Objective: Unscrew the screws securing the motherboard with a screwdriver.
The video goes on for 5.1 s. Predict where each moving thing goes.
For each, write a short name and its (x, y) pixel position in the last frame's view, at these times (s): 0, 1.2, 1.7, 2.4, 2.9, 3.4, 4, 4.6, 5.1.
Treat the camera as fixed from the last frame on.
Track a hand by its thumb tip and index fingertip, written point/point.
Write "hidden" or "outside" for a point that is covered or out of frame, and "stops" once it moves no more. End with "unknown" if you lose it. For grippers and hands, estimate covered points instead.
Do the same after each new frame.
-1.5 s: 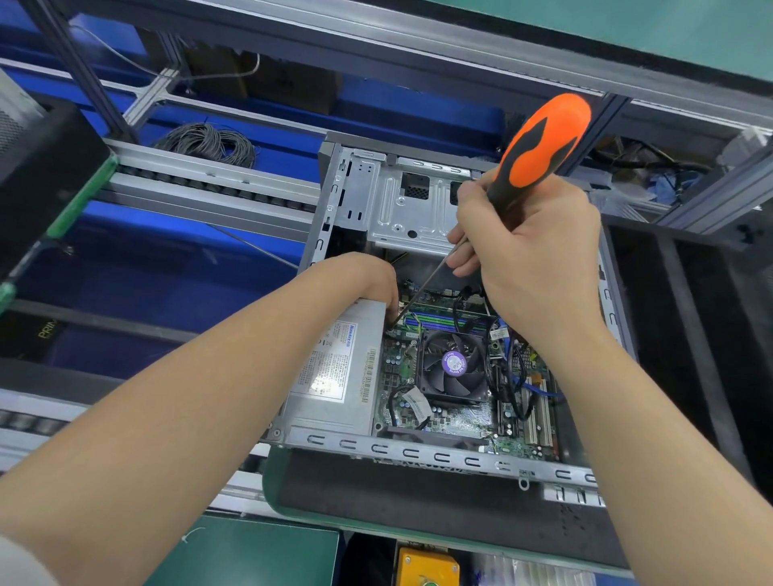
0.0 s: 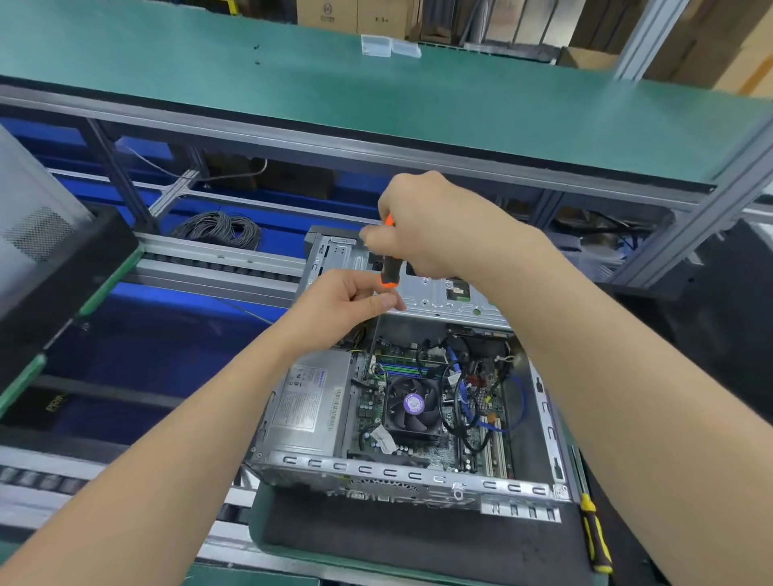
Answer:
orange and black screwdriver: (390, 275) (383, 258) (375, 267) (379, 256) (388, 266) (397, 276) (370, 261) (367, 285) (378, 237)
left hand: (395, 293)/(402, 304) (397, 288)/(408, 290) (401, 290)/(385, 301) (400, 282)/(411, 288) (397, 291)/(374, 304) (398, 270)/(421, 261) (389, 289)/(372, 294) (386, 294)/(364, 309) (375, 298)/(365, 303)
right hand: (367, 232)/(403, 237) (380, 269)/(389, 262) (341, 263)/(385, 246) (384, 272)/(386, 260) (341, 224)/(384, 227) (379, 237)/(411, 243) (355, 259)/(371, 261) (304, 225)/(372, 255) (329, 195)/(353, 249)

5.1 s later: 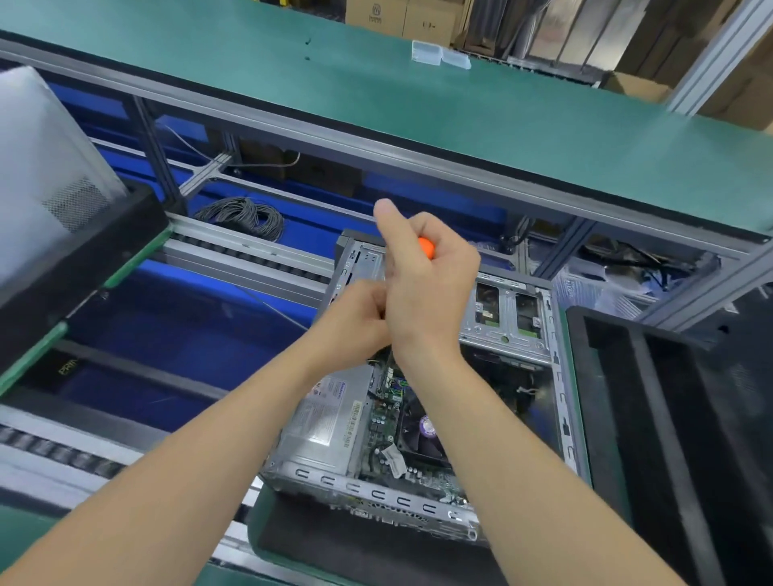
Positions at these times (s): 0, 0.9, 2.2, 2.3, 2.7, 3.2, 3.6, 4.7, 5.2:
orange and black screwdriver: (420, 256) (411, 287) (400, 307) (403, 298) (437, 271) (418, 280) (407, 297) (414, 308) (406, 290)
left hand: (407, 316)/(394, 320) (411, 311)/(419, 306) (411, 323)/(405, 346) (409, 329)/(403, 353) (426, 306)/(422, 317) (415, 317)/(425, 323) (417, 312)/(428, 324) (418, 327)/(426, 342) (407, 309)/(410, 334)
right hand: (380, 211)/(399, 270) (387, 282)/(410, 258) (390, 205)/(389, 264) (411, 208)/(396, 263) (419, 225)/(429, 266) (384, 271)/(416, 284) (420, 202)/(398, 245) (416, 198)/(429, 275) (384, 223)/(402, 263)

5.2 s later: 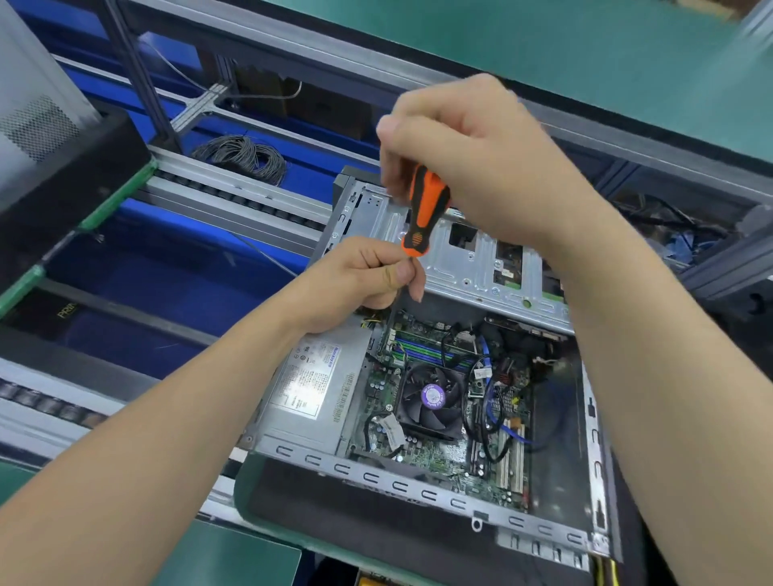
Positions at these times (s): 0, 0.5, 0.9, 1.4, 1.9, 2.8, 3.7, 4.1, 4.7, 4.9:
orange and black screwdriver: (417, 239) (426, 244) (426, 223) (428, 240) (425, 246) (421, 244) (419, 237) (422, 243) (419, 228) (442, 220)
left hand: (417, 264)/(419, 294) (421, 271)/(439, 290) (420, 272)/(423, 297) (419, 266)/(440, 281) (420, 272)/(425, 297) (421, 269)/(425, 296) (418, 262)/(430, 285) (421, 266)/(424, 293) (418, 255)/(424, 281) (407, 228)/(416, 264)
right hand: (391, 141)/(414, 202) (437, 198)/(435, 217) (371, 241)/(395, 204) (447, 214)/(432, 238) (347, 166)/(451, 172) (361, 160)/(447, 171) (388, 180)/(434, 174) (441, 221)/(413, 230) (409, 223)/(405, 191) (408, 213)/(417, 243)

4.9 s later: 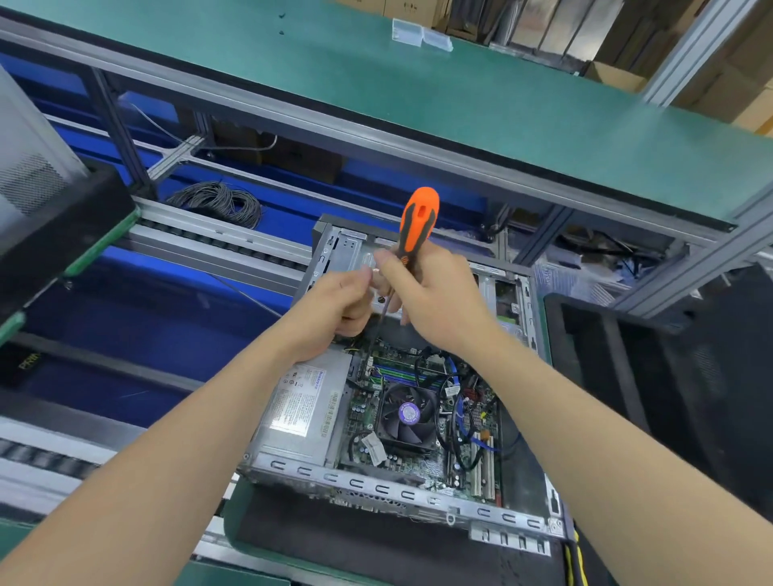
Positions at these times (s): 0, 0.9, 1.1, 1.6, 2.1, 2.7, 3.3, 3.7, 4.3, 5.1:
orange and black screwdriver: (405, 260) (409, 256) (407, 258) (393, 261) (398, 273) (394, 271) (403, 261) (422, 237) (521, 189) (450, 256)
left hand: (377, 267)/(386, 295) (384, 323)/(385, 325) (383, 320)/(381, 326) (383, 321)/(384, 325) (383, 329)/(390, 330) (387, 328)/(385, 332) (390, 339)/(390, 325) (380, 345)/(388, 317) (391, 348)/(387, 335) (362, 303)/(368, 319)
right hand: (377, 255)/(386, 278) (386, 248)/(397, 279) (386, 248)/(396, 276) (374, 266)/(383, 281) (394, 249)/(402, 249) (384, 244)/(401, 245) (378, 253)/(390, 274) (406, 213)/(412, 239) (504, 154)/(508, 188) (432, 230)/(438, 261)

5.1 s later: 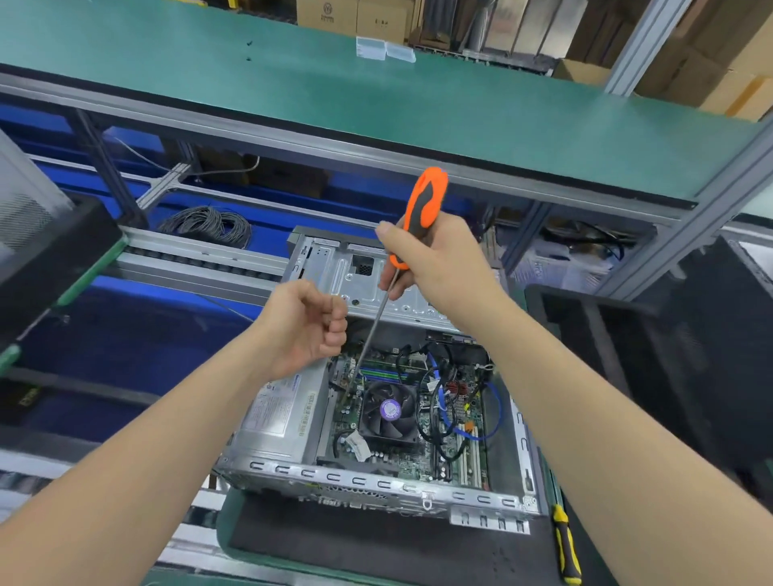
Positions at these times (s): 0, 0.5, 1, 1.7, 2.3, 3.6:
orange and black screwdriver: (402, 254) (360, 285) (351, 304) (349, 308) (348, 307) (353, 340)
left hand: (330, 307)/(335, 321) (363, 331)/(357, 341) (357, 349)/(332, 363) (356, 352)/(327, 366) (356, 352)/(319, 360) (341, 402)/(342, 382)
right hand: (382, 231)/(394, 260) (339, 267)/(360, 287) (332, 286)/(346, 305) (331, 289)/(343, 310) (330, 290)/(341, 306) (313, 355)/(329, 348)

